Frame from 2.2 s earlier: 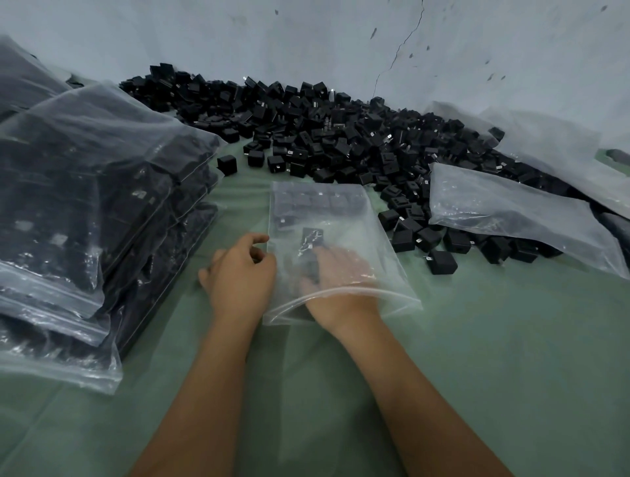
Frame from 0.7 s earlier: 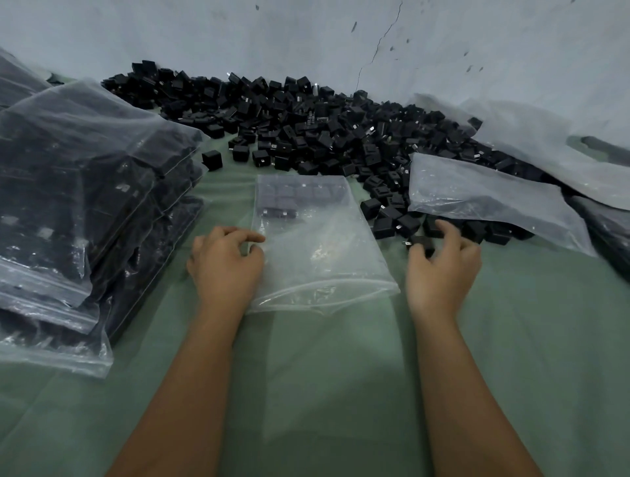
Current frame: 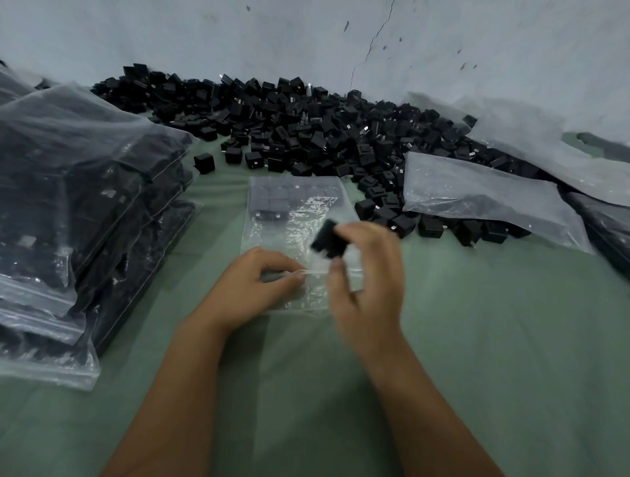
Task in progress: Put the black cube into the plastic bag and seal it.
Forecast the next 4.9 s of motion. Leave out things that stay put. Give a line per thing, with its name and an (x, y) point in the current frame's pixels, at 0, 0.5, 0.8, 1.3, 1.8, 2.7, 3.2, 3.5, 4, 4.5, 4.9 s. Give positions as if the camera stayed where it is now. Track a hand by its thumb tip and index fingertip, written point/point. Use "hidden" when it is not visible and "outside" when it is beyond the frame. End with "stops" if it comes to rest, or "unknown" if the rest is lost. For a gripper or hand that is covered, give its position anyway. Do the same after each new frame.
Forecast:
black cube: (330, 240) (302, 278) (303, 283) (312, 272) (305, 276) (300, 231) (298, 211) stops
black cube: (377, 228) (377, 228) (377, 228) (377, 228) (377, 228) (377, 228) (377, 228) (377, 228) (377, 233) (390, 240) (397, 233)
left hand: (307, 277)/(311, 283) (295, 253)/(300, 254) (300, 256)/(302, 251) (308, 266)/(313, 259) (310, 269)/(311, 259) (305, 269)/(301, 275) (304, 267)/(299, 275) (301, 270)/(296, 280) (303, 284)/(299, 293) stops
right hand: (338, 253)/(338, 224) (307, 283)/(310, 270) (299, 290)/(306, 271) (319, 266)/(311, 263) (291, 284)/(292, 270) unknown

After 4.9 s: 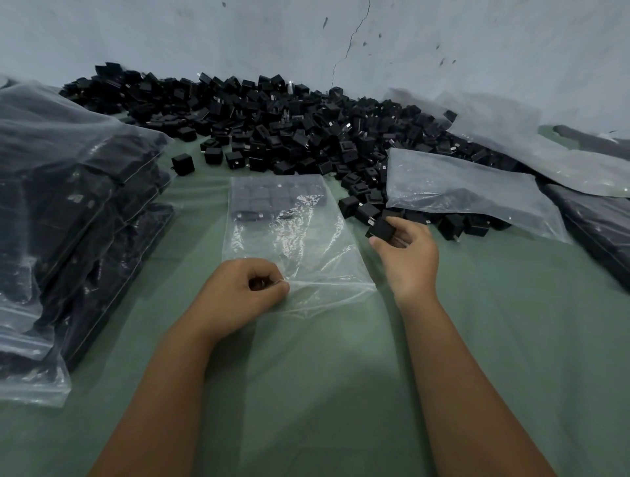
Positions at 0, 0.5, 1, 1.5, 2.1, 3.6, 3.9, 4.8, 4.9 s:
black cube: (381, 230) (387, 226) (278, 275) (282, 265) (291, 277) hidden (299, 208) stops
left hand: (286, 286)/(281, 296) (284, 283)/(280, 294) (271, 280)/(281, 280) (277, 251)/(281, 252) (281, 262)/(284, 263) (287, 260)/(285, 268) (286, 260)/(285, 268) (285, 282)/(284, 292) (286, 282)/(284, 292)
right hand: (371, 236)/(385, 216) (374, 226)/(391, 203) (271, 289)/(282, 265) (275, 264)/(285, 256) (289, 282)/(291, 272) unknown

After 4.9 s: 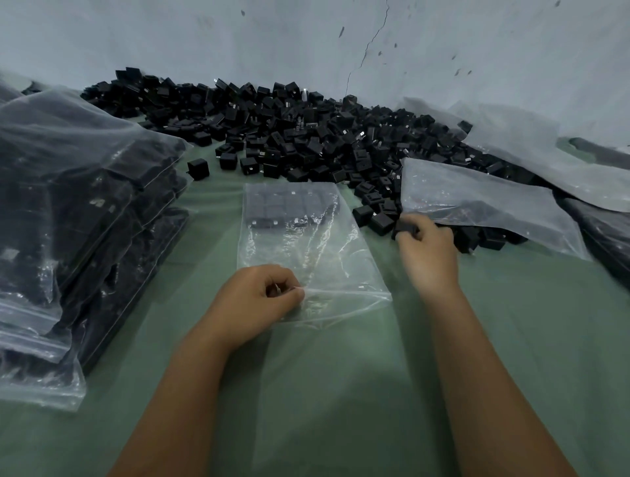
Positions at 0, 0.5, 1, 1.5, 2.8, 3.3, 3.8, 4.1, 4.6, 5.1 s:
black cube: (406, 229) (391, 237) (394, 242) (344, 270) (319, 266) (327, 237) (333, 213) stops
left hand: (299, 291)/(298, 301) (299, 289)/(297, 301) (300, 290)/(299, 299) (298, 287)/(298, 297) (307, 278)/(308, 283) (310, 272)/(311, 279) (314, 278)/(313, 284) (304, 274)/(304, 285) (309, 287)/(300, 302) (307, 284)/(296, 302)
right hand: (404, 235)/(395, 218) (407, 244)/(410, 242) (391, 247)/(398, 245) (347, 280)/(345, 262) (308, 299)/(313, 298) unknown

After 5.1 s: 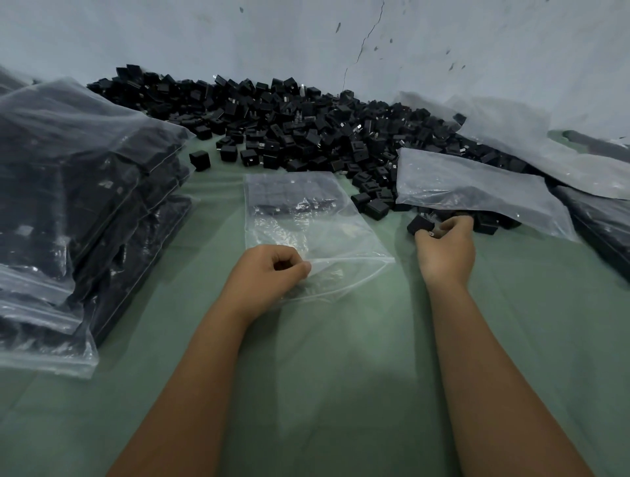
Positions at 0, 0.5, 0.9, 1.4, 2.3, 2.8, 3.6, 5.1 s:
black cube: (421, 226) (404, 238) (359, 213) (302, 272) (270, 249) (257, 229) stops
black cube: (376, 208) (376, 208) (376, 208) (376, 208) (376, 208) (376, 208) hidden (415, 220)
left hand: (306, 266)/(296, 282) (305, 267)/(297, 282) (306, 267)/(301, 279) (304, 247)/(306, 248) (239, 250)/(244, 229) (236, 252)/(255, 228) (241, 245)/(259, 234) (323, 288)/(310, 233)
right hand: (425, 232)/(439, 227) (394, 238)/(410, 232) (345, 224)/(363, 202) (287, 266)/(302, 261) (274, 282)/(271, 267) (250, 251)/(258, 242) (365, 190)/(359, 218) (416, 221)/(422, 214)

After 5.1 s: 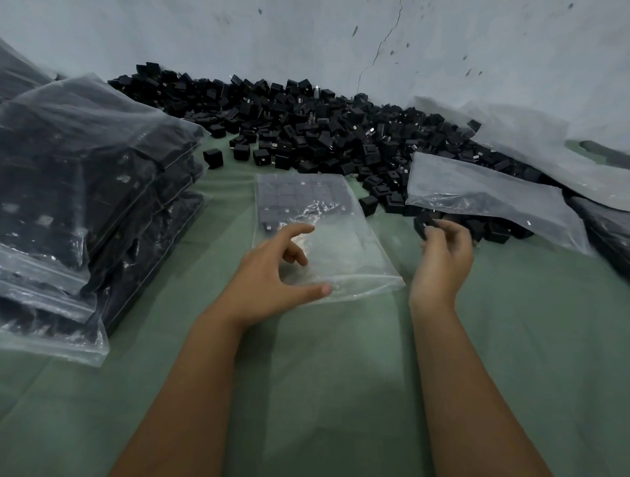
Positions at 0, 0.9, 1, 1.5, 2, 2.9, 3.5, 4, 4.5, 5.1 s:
black cube: (425, 225) (314, 275) (314, 277) (320, 276) (307, 240) (285, 228) (289, 224) stops
black cube: (474, 230) (474, 230) (474, 230) (474, 230) (474, 230) (474, 230) (474, 230) (465, 228) (412, 236) (360, 246)
left hand: (331, 289)/(320, 234) (313, 261)/(307, 261) (313, 264)/(308, 261) (319, 269)/(312, 261) (256, 225)/(261, 213) (248, 244)/(267, 219) (244, 254)/(274, 233) (246, 254)/(276, 234) (255, 241)/(277, 230) (319, 272)/(322, 248)
right hand: (427, 227)/(433, 219) (301, 271)/(310, 267) (304, 273)/(309, 274) (311, 276)/(310, 282) (298, 275)/(299, 249) (281, 247)/(280, 238) (352, 237)/(326, 255) (449, 233)/(464, 214) (405, 244)/(420, 216) (359, 258)/(361, 230)

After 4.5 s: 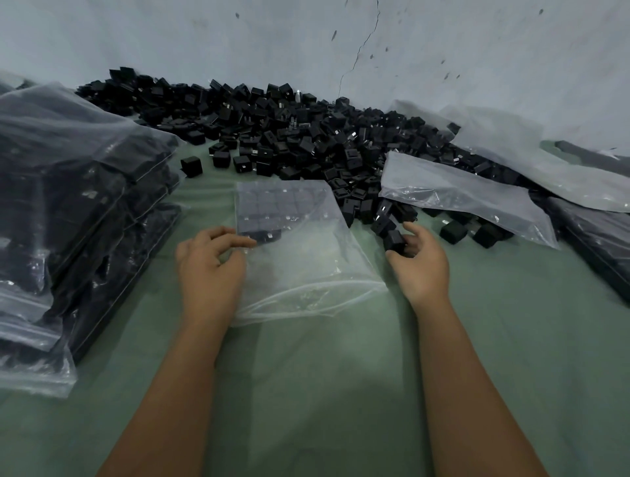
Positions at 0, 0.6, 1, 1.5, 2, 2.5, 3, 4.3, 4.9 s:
black cube: (396, 242) (341, 257) (293, 274) (298, 283) (299, 280) (298, 263) (300, 255) (288, 234) (290, 233)
left hand: (235, 254)/(256, 242) (301, 284)/(304, 259) (283, 257)/(287, 259) (258, 239)/(278, 250) (222, 235)/(248, 240) (219, 238)/(241, 243) (224, 241)/(245, 244) (249, 240)/(263, 236) (280, 279)/(295, 271)
right hand: (388, 250)/(403, 222) (340, 270)/(341, 241) (291, 282)/(297, 266) (300, 295)/(298, 285) (292, 299)/(293, 306) (294, 287)/(304, 302) (293, 284)/(301, 301) (278, 269)/(280, 271) (381, 225)/(370, 207)

